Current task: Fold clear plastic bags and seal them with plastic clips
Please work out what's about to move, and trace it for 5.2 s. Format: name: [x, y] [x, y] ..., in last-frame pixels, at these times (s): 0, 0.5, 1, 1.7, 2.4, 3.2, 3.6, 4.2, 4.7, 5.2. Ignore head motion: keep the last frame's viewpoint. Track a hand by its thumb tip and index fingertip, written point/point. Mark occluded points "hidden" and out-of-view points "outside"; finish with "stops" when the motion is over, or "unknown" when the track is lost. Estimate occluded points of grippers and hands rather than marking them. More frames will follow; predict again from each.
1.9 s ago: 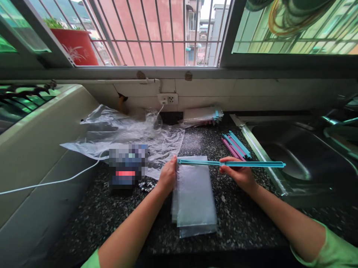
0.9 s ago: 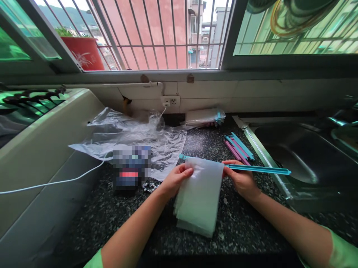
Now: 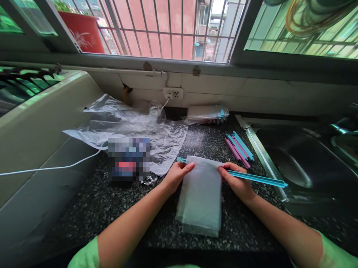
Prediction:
blue plastic sealing clip: [232, 173] [227, 176] [230, 168] [225, 168] [205, 161] [199, 161] [197, 163] [203, 173] [204, 170] [214, 158]
folded frosted plastic bag: [200, 195] [196, 197] [197, 190] [199, 192] [198, 194] [196, 192] [195, 194] [195, 208] [197, 202] [205, 187]
left hand: [196, 165]/[195, 169] [196, 165]/[192, 170] [191, 162]/[189, 164] [193, 163]/[191, 165] [193, 163]/[190, 165] [193, 167]/[191, 163] [189, 159]/[187, 163] [198, 168]/[194, 171] [198, 168]/[196, 170] [204, 182]/[203, 180]
right hand: [217, 167]/[218, 170] [216, 170]/[217, 172] [221, 170]/[220, 166] [223, 172]/[220, 164] [221, 171]/[218, 166] [219, 171]/[214, 167] [216, 172]/[213, 168] [211, 179]/[216, 185] [213, 175]/[216, 180] [218, 166]/[219, 169]

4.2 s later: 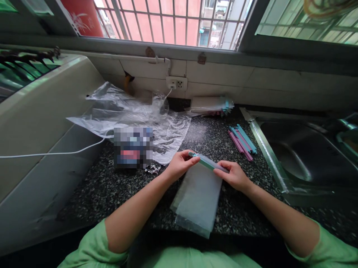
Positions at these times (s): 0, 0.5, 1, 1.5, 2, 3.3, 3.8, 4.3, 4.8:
blue plastic sealing clip: [207, 163] [209, 160] [227, 149] [206, 150] [208, 153] [222, 94] [206, 103] stops
folded frosted plastic bag: [198, 195] [201, 190] [219, 178] [203, 176] [200, 185] [205, 98] [191, 99] stops
crinkled clear plastic bag: [148, 104] [148, 104] [148, 104] [148, 104] [148, 104] [148, 104] [151, 113] [142, 109] [168, 115]
left hand: [202, 158]/[197, 160] [202, 158]/[199, 161] [208, 171]/[206, 170] [189, 146]/[189, 147] [195, 151]/[193, 157] [207, 117]/[207, 118] [138, 111]/[140, 112] [95, 97]/[100, 101] [154, 104]/[153, 110]
right hand: [214, 169]/[219, 175] [216, 165]/[219, 170] [222, 157]/[223, 160] [208, 165]/[211, 171] [215, 160]/[213, 157] [219, 106]/[224, 110] [172, 119]/[175, 117] [170, 111]/[170, 113] [185, 113]/[185, 116]

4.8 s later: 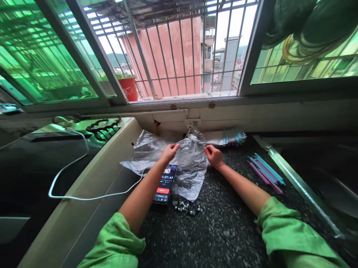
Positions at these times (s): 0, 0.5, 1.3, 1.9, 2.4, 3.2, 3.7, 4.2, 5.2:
crinkled clear plastic bag: [190, 151] [225, 166] [257, 224] [264, 201] [273, 194] [245, 218] [244, 223] [244, 209] [243, 205]
left hand: [179, 144]/[178, 149] [211, 163]/[209, 167] [237, 231]/[239, 229] [236, 200]/[233, 193] [249, 181]/[246, 178] [224, 258]/[232, 256] outside/[228, 266] [250, 225]/[245, 204] [224, 179]/[224, 177]
right hand: [205, 149]/[204, 150] [250, 178]/[250, 181] [244, 188]/[243, 190] [278, 169]/[276, 169] [324, 200]/[315, 180] [241, 172]/[237, 166] [239, 174]/[237, 174] [240, 165]/[233, 163] [253, 194]/[248, 191]

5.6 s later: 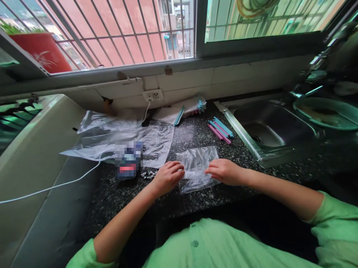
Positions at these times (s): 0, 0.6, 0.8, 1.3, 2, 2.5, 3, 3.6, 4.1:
crinkled clear plastic bag: [197, 169] [201, 179] [200, 181] [194, 167] [193, 155] [192, 148] [191, 154] [185, 146] [186, 149]
left hand: [182, 173]/[184, 173] [173, 165]/[178, 158] [182, 162]/[184, 162] [173, 149]/[177, 149] [173, 143]/[174, 142] [172, 148]/[172, 147] [187, 144]/[185, 147] [172, 140]/[169, 141] [173, 150]/[173, 143]
right hand: [211, 174]/[206, 173] [220, 153]/[217, 151] [216, 159]/[217, 158] [212, 146]/[209, 141] [203, 140]/[206, 140] [204, 140]/[206, 140] [200, 131]/[197, 129] [198, 144]/[199, 133] [199, 144]/[199, 135]

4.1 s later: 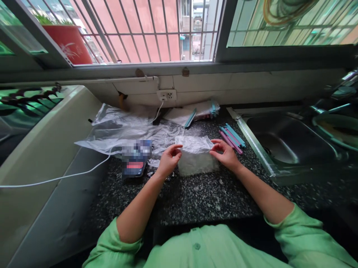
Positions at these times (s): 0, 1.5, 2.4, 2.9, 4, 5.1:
crinkled clear plastic bag: [196, 155] [197, 169] [196, 156] [192, 161] [192, 172] [190, 164]
left hand: [183, 154]/[183, 147] [183, 152]/[180, 140] [186, 147]/[183, 147] [185, 145]/[181, 146] [192, 153]/[190, 155] [191, 151]/[190, 152]
right hand: [210, 152]/[211, 142] [206, 161]/[207, 162] [200, 156]/[200, 153] [201, 169]/[202, 166] [201, 155]/[202, 157] [199, 163]/[200, 166]

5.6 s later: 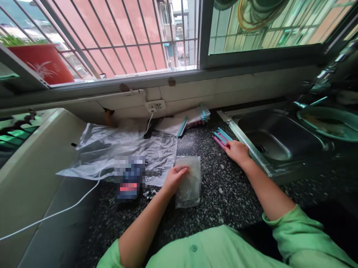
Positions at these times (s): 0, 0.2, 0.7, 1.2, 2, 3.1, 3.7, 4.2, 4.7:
pink plastic sealing clip: [221, 144] [220, 145] [206, 145] [189, 162] [189, 165] stops
left hand: [190, 168]/[190, 170] [189, 167]/[190, 167] [187, 166]/[188, 168] [189, 169]/[188, 166] [189, 172]/[190, 168] [177, 158]/[188, 166] [180, 160]/[186, 168] stops
right hand: [223, 145]/[225, 147] [220, 148]/[222, 148] [211, 150]/[212, 151] [199, 166]/[198, 166] [200, 166]/[202, 166] [198, 169]/[198, 166] stops

